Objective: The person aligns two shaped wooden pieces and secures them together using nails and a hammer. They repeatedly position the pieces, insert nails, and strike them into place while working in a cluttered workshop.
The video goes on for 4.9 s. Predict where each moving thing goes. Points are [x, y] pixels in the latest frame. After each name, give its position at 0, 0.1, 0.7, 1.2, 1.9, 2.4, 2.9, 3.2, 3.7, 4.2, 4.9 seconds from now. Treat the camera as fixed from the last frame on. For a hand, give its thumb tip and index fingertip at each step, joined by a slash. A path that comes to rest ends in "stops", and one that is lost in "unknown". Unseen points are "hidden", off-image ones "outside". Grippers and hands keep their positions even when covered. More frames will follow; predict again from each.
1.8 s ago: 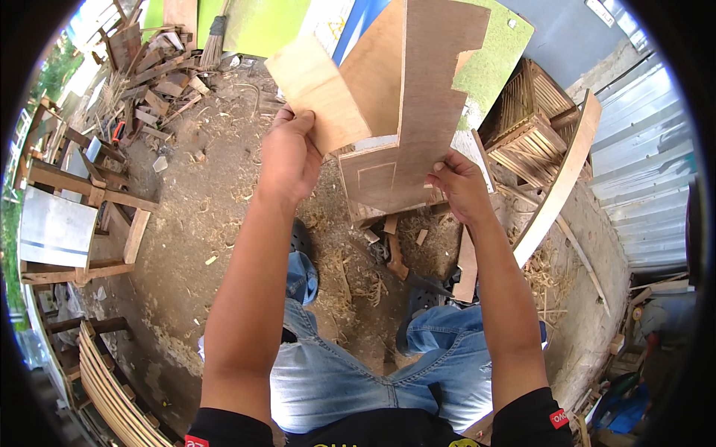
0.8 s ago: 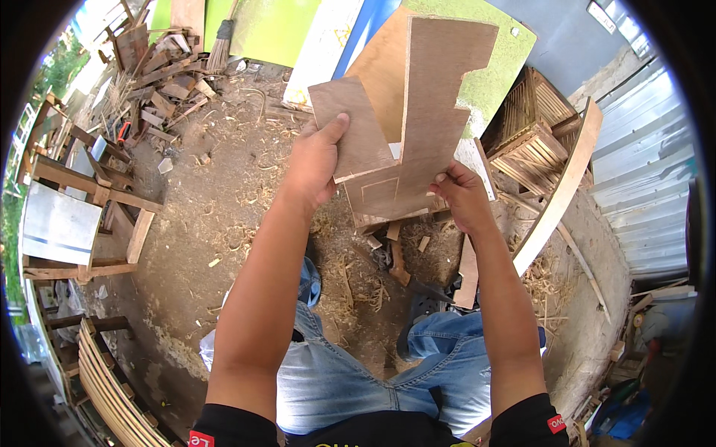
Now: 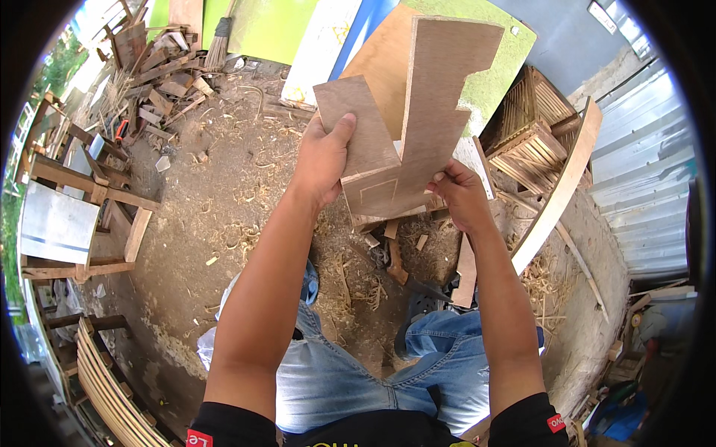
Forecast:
small rectangular plywood piece: [358, 125] [358, 125] [356, 125] [356, 124] [359, 127] [366, 125] [362, 122] [363, 123] [365, 122] [370, 140] [368, 140]
large notched plywood panel: [432, 123] [431, 123] [428, 121] [427, 120] [430, 121] [436, 122] [426, 117] [421, 126] [421, 135] [445, 140] [457, 143]
left hand: [355, 113]/[349, 114] [354, 113]/[350, 113] [352, 114]/[347, 114] [348, 116]/[345, 113] [353, 118]/[354, 117] [361, 113]/[364, 121] [354, 109]/[351, 116] [352, 108]/[350, 117] [358, 106]/[349, 111] [376, 135]/[369, 132] [378, 136]/[364, 131]
right hand: [435, 177]/[427, 158] [434, 178]/[427, 159] [434, 175]/[426, 157] [433, 175]/[425, 155] [422, 164]/[429, 131] [425, 160]/[433, 140] [420, 158]/[429, 133] [415, 158]/[423, 137] [417, 151]/[429, 131] [428, 173]/[434, 150] [434, 178]/[437, 156]

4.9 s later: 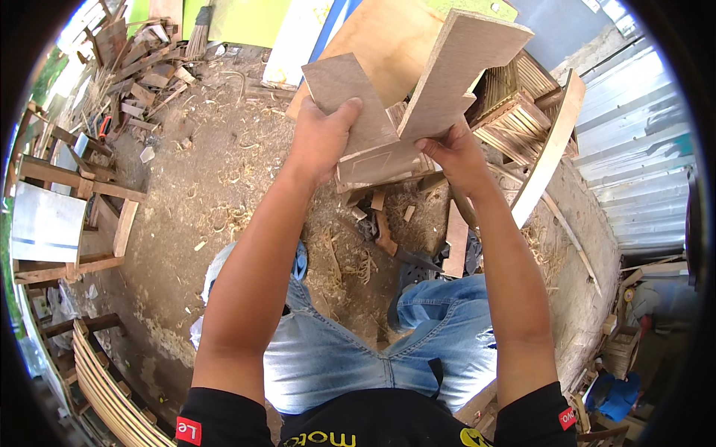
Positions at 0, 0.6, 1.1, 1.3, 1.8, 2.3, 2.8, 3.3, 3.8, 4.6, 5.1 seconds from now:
small rectangular plywood piece: [350, 101] [349, 95] [324, 84] [358, 100] [365, 142] stops
large notched plywood panel: [439, 103] [434, 99] [500, 117] [495, 119] stops
left hand: [360, 98]/[346, 97] [356, 95]/[343, 91] [313, 92]/[307, 86] [347, 118]/[335, 107] [343, 149]/[330, 144] [334, 134]/[313, 127] [280, 135]/[268, 137] [266, 149]/[251, 154] [262, 150]/[248, 155] [303, 144]/[294, 148] [280, 144]/[272, 149]
right hand: [417, 140]/[419, 120] [414, 138]/[417, 116] [511, 115]/[515, 113] [507, 119]/[510, 118] [524, 135]/[526, 138] [462, 311]/[461, 307] [441, 312]/[445, 307] [451, 312]/[454, 311] [448, 309]/[451, 309] [453, 313]/[453, 315] [467, 269]/[469, 259]

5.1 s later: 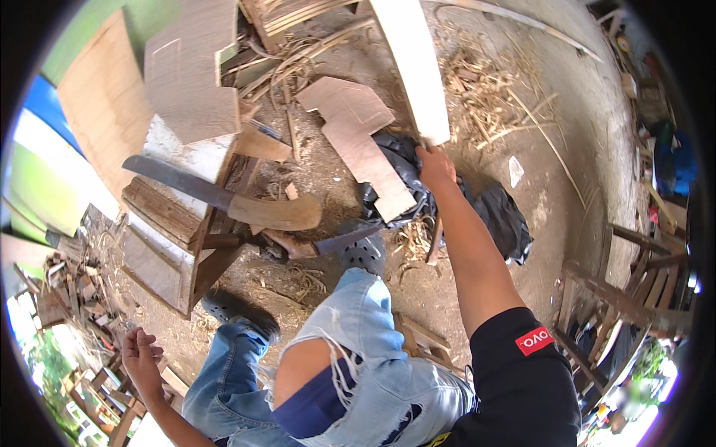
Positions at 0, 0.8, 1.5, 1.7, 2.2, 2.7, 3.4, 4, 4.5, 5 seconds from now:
small clear bag of nails: [412, 159] [374, 166] [190, 316] [189, 310] [180, 304] [212, 329] [190, 337] [197, 339] [199, 349] [216, 348]
left hand: [138, 331]/[142, 330] [134, 318]/[135, 305] [187, 318]/[199, 299] [180, 308]/[193, 299] [170, 306]/[187, 294] [194, 309]/[204, 302] [208, 321]/[207, 302] [214, 334]/[219, 328] [219, 333]/[226, 328] [233, 346]/[238, 332]
right hand: [425, 166]/[419, 152] [387, 170]/[376, 140] [209, 308]/[210, 298] [210, 301]/[211, 292] [199, 298]/[198, 267] [205, 313]/[202, 299] [189, 318]/[180, 314] [193, 303]/[194, 300] [191, 330]/[194, 323] [223, 334]/[231, 331]

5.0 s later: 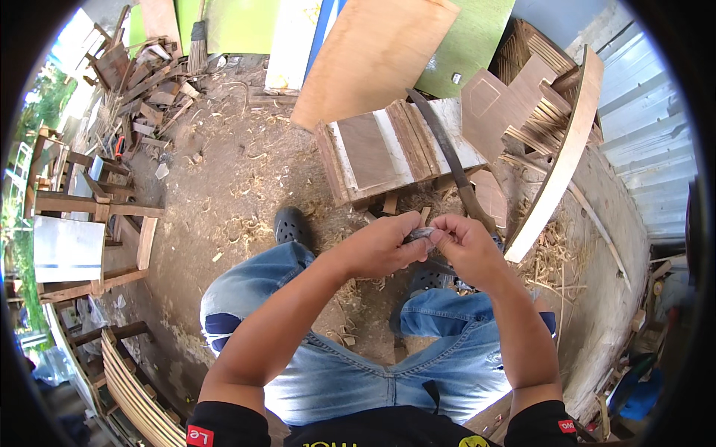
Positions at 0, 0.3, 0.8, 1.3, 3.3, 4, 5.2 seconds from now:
small clear bag of nails: [420, 235] [407, 255] [398, 272] [352, 208] [480, 320] [495, 266] hidden
left hand: [432, 244]/[419, 242] [415, 262]/[413, 263] [406, 277]/[410, 282] [365, 211]/[369, 207] [266, 92]/[285, 89] [277, 84]/[292, 82] [269, 90]/[285, 89]
right hand: [432, 232]/[426, 237] [430, 247]/[423, 254] [436, 267]/[433, 276] [461, 228]/[462, 211] [490, 317]/[491, 319] [490, 309]/[490, 308] [480, 314]/[480, 317]

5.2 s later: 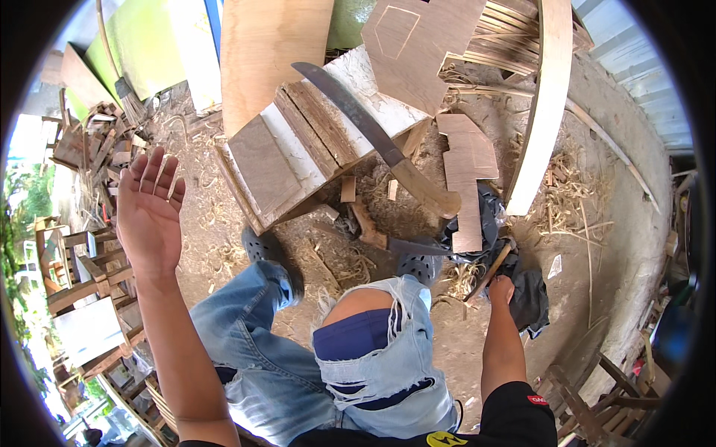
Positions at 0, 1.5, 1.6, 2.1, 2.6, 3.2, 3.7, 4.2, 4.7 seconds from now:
small rectangular plywood piece: [264, 165] [264, 165] [264, 165] [264, 165] [273, 139] [170, 168] [172, 157] [274, 172] [280, 171]
left hand: [126, 173]/[147, 155] [113, 156]/[137, 132] unknown
right hand: [495, 278]/[495, 280] [398, 102]/[404, 108] [400, 100]/[404, 104] [284, 196]/[293, 152] [297, 160]/[312, 133] [255, 194]/[256, 151] [314, 153]/[325, 150] [391, 110]/[395, 109] [388, 102]/[392, 103]

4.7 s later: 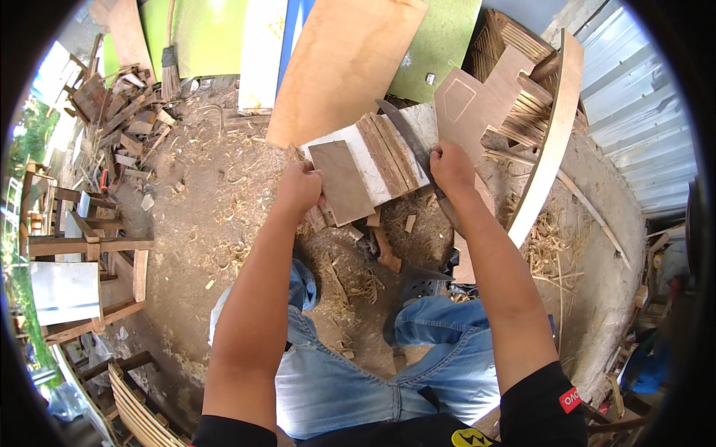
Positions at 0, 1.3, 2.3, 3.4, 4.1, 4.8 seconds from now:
small rectangular plywood piece: [341, 182] [350, 168] [347, 163] stops
small loose nails: [434, 153] [373, 196] [353, 195] [353, 199] [334, 208] [348, 203]
left hand: [321, 173]/[318, 169] [341, 175]/[344, 166] [348, 195]/[352, 188] [353, 205]/[351, 199] [345, 207]/[346, 204] [346, 207]/[346, 202]
right hand: [435, 151]/[436, 152] [373, 202]/[376, 198] [358, 199]/[359, 197] [356, 200]/[359, 194] [392, 206]/[394, 200] [356, 201]/[357, 199]

